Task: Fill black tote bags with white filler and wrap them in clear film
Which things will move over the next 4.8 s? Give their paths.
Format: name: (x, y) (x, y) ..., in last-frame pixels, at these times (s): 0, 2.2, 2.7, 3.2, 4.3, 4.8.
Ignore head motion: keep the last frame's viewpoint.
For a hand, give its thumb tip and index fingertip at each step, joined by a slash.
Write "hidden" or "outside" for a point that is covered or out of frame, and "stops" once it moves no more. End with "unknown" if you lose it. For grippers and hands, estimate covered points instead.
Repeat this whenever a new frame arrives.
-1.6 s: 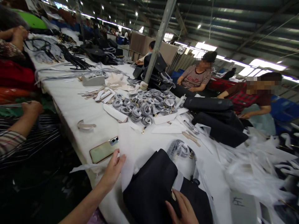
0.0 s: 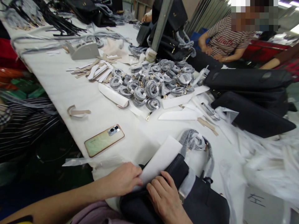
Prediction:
black tote bag: (178, 198) (169, 164) (169, 164) (169, 164) (146, 165) (144, 171)
white foam filler strip: (159, 162) (165, 159) stops
white foam filler strip: (179, 115) (186, 118) (169, 119) (205, 220) outside outside
left hand: (143, 179)/(136, 184) (175, 123)/(173, 118) (172, 123)/(167, 127) outside outside outside

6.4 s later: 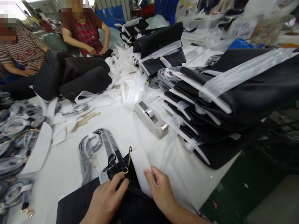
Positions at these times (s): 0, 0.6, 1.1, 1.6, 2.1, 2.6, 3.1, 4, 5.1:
black tote bag: (110, 202) (110, 202) (111, 204) (118, 214) outside stops
white foam filler strip: (142, 169) (134, 168) (141, 168) hidden hidden hidden hidden hidden hidden
left hand: (120, 184)/(128, 179) (122, 183)/(128, 177) (141, 174)/(142, 166) (143, 164)/(142, 164) (139, 188)/(134, 169) outside/(134, 202) outside/(139, 211) outside/(146, 204) unknown
right hand: (145, 169)/(149, 180) (139, 173)/(145, 184) (143, 172)/(139, 171) (145, 176)/(140, 172) (141, 184)/(134, 179) (139, 189)/(133, 183) (121, 209)/(116, 197) (124, 216)/(123, 205) (119, 208)/(117, 192)

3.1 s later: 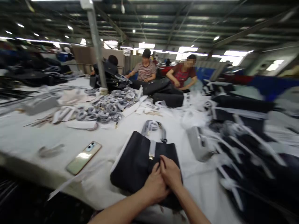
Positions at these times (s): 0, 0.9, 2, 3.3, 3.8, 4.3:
clear film strip: (77, 178) hidden hidden (100, 152) (101, 156) (99, 160)
left hand: (177, 189)/(178, 169) (175, 193)/(177, 176) unknown
right hand: (164, 162)/(161, 157) (164, 166)/(163, 164) (162, 161)/(163, 155) stops

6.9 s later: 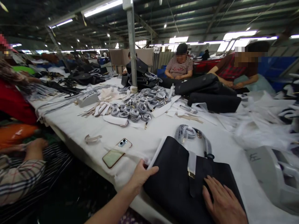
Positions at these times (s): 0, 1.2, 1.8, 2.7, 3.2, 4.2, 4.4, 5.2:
clear film strip: (138, 161) (136, 154) (128, 152) (126, 147) (146, 161) (175, 164) (183, 177) (188, 187)
left hand: (157, 167)/(152, 163) (137, 150)/(134, 150) (123, 140)/(122, 148) (102, 128)/(109, 130) (146, 152)/(148, 156) (174, 177)/(177, 166) (176, 180)/(179, 169) (180, 193)/(189, 180)
right hand: (206, 191)/(203, 179) (158, 172)/(159, 157) (158, 171)/(159, 157) (159, 172)/(160, 157) (159, 173)/(160, 159) (165, 177)/(161, 165) (178, 189)/(171, 179) (213, 197)/(213, 209)

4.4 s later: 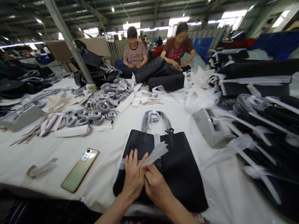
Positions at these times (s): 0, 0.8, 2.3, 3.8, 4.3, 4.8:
clear film strip: (149, 159) (155, 165) (167, 168) hidden hidden (159, 155)
left hand: (143, 165)/(145, 153) (151, 173)/(155, 158) (159, 184)/(168, 174) unknown
right hand: (144, 173)/(137, 166) (173, 163)/(175, 172) (229, 159)/(221, 161) unknown

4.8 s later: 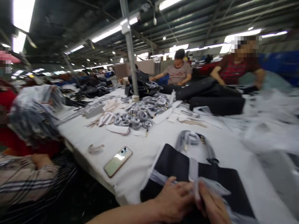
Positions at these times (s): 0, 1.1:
clear film strip: (196, 187) (178, 188)
left hand: (194, 213)/(200, 196) (171, 171)/(176, 169)

